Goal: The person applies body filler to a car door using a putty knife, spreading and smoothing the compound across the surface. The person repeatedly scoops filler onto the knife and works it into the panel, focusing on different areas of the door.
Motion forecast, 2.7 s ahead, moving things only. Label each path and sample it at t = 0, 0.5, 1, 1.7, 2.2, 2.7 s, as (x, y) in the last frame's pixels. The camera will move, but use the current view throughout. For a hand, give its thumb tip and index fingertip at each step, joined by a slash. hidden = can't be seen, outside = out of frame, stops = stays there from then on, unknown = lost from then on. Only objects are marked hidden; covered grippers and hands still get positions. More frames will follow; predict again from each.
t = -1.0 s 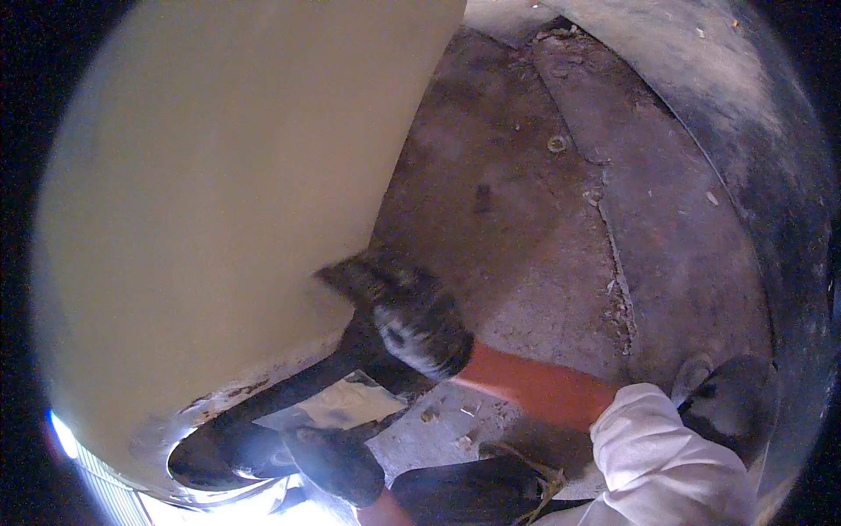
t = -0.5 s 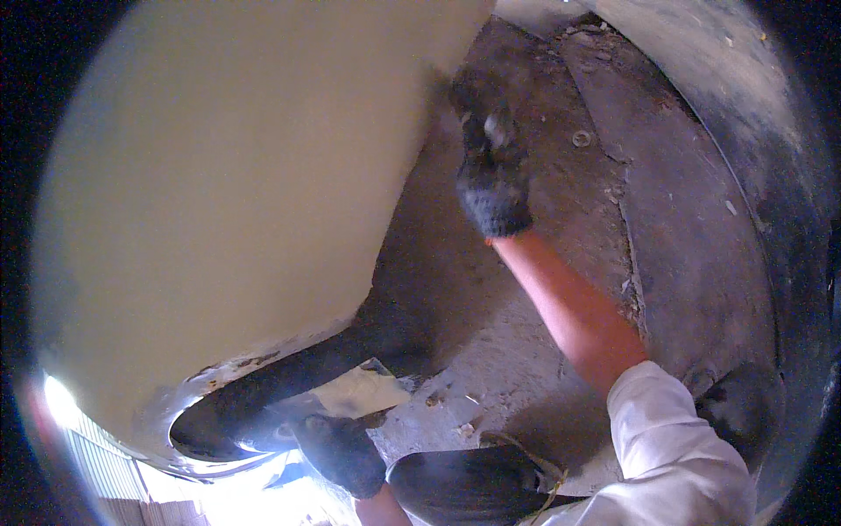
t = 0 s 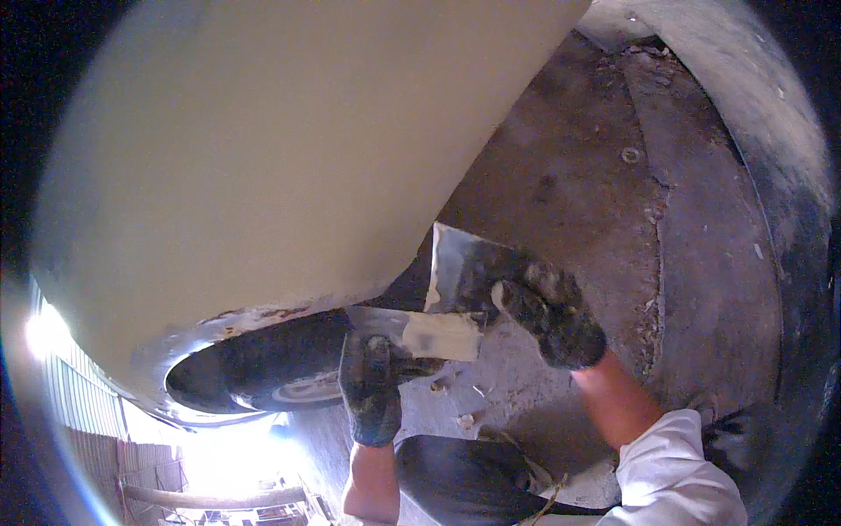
dark steel putty knife: (467, 270) (415, 311) (499, 173) (400, 120) (504, 165) (468, 159)
wide scraper loaded with beige filler: (415, 334) (362, 301) (421, 367) hidden hidden hidden
left hand: (377, 355)/(354, 328) (368, 363)/(324, 324) (391, 388)/(380, 359) (473, 362)/(478, 340) (478, 350)/(487, 327) (474, 347)/(484, 326)
right hand: (504, 297)/(493, 281) (453, 339)/(420, 311) (510, 208)/(503, 172) (380, 181)/(407, 140) (497, 204)/(518, 190) (450, 178)/(470, 151)

